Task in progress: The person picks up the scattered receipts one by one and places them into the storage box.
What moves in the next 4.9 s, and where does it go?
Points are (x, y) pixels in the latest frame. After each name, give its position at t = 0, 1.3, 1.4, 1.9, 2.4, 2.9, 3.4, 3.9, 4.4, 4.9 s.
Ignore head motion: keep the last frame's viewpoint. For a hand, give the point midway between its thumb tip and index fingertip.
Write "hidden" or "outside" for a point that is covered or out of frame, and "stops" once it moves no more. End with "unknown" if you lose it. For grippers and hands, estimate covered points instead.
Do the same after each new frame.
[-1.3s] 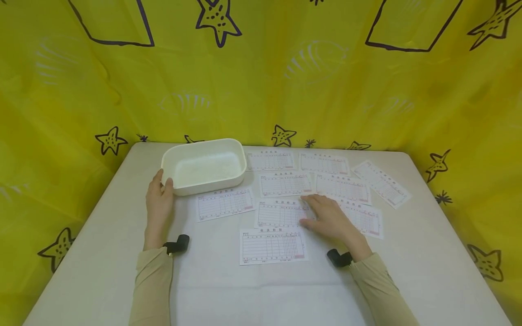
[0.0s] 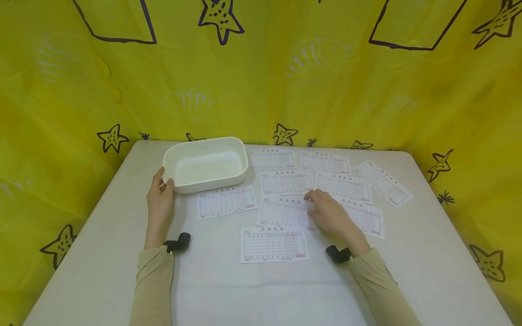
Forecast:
white paper receipt: (286, 213) (280, 185) (277, 183) (251, 166) (227, 152) (210, 152) (209, 164) (213, 168) stops
right hand: (311, 205) (306, 173) (302, 170) (278, 154) (253, 141) (234, 139) (226, 148) (227, 152) (229, 151) (236, 154)

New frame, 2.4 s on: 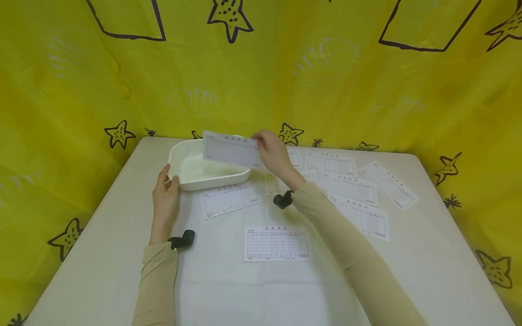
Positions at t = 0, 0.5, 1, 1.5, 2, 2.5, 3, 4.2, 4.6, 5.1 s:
white paper receipt: (233, 150) (216, 150) (214, 162) (218, 166) stops
right hand: (259, 140) (240, 138) (232, 147) (233, 151) (234, 150) (242, 153) (253, 165) (252, 188) stops

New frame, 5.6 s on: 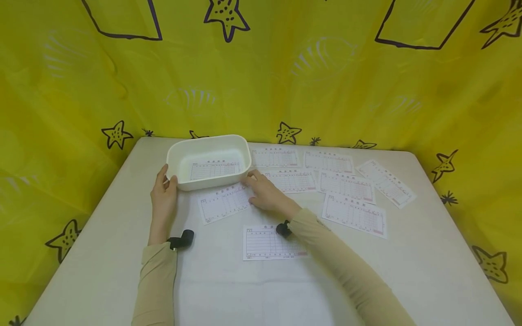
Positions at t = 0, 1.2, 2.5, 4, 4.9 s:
white paper receipt: (228, 203) (234, 194) (219, 169) (215, 164) (217, 169)
right hand: (248, 188) (256, 178) (242, 152) (235, 151) (244, 154)

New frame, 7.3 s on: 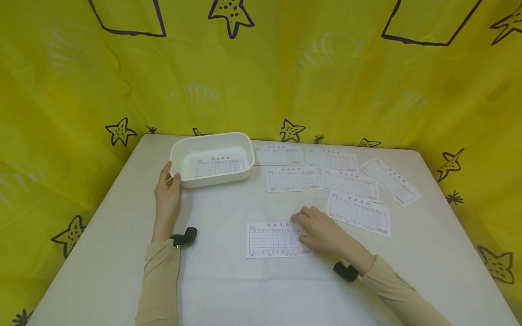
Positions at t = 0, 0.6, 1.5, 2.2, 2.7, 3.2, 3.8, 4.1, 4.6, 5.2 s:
white paper receipt: (279, 240) (280, 237) (281, 220) (263, 195) (239, 176) (223, 156) (211, 152) (209, 160) (208, 164) (213, 167)
right hand: (299, 229) (299, 230) (302, 206) (287, 184) (265, 165) (247, 145) (230, 139) (226, 145) (222, 151) (231, 149)

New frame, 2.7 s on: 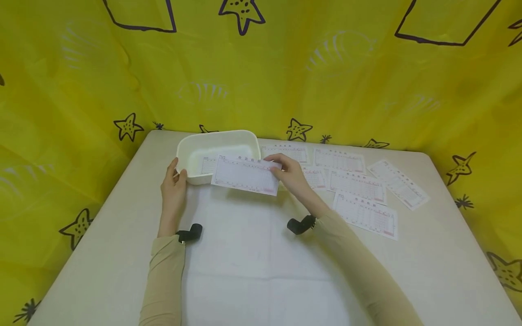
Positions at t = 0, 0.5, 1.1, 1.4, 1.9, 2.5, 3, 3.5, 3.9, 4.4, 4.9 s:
white paper receipt: (245, 175) (230, 154) (217, 149) (216, 157) (214, 162) (219, 165) stops
white paper receipt: (312, 178) (312, 178) (312, 178) (312, 178) (312, 178) (312, 178) (312, 178) (312, 178) (312, 178) (312, 178) (299, 177)
right hand: (272, 164) (254, 144) (237, 137) (233, 143) (228, 149) (238, 147) (261, 144) (289, 150) (306, 160) (317, 168) (318, 173)

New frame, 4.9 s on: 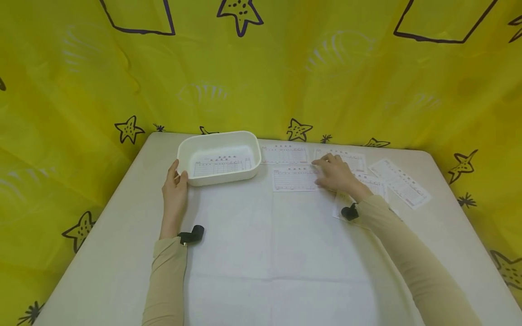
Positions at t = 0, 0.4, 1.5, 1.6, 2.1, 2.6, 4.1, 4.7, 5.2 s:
white paper receipt: (298, 178) (294, 182) (293, 181) (293, 180) (296, 167) (281, 152) (222, 160) (222, 161) (222, 165)
right hand: (318, 173) (314, 176) (320, 167) (321, 165) (324, 153) (311, 138) (244, 141) (244, 141) (257, 138)

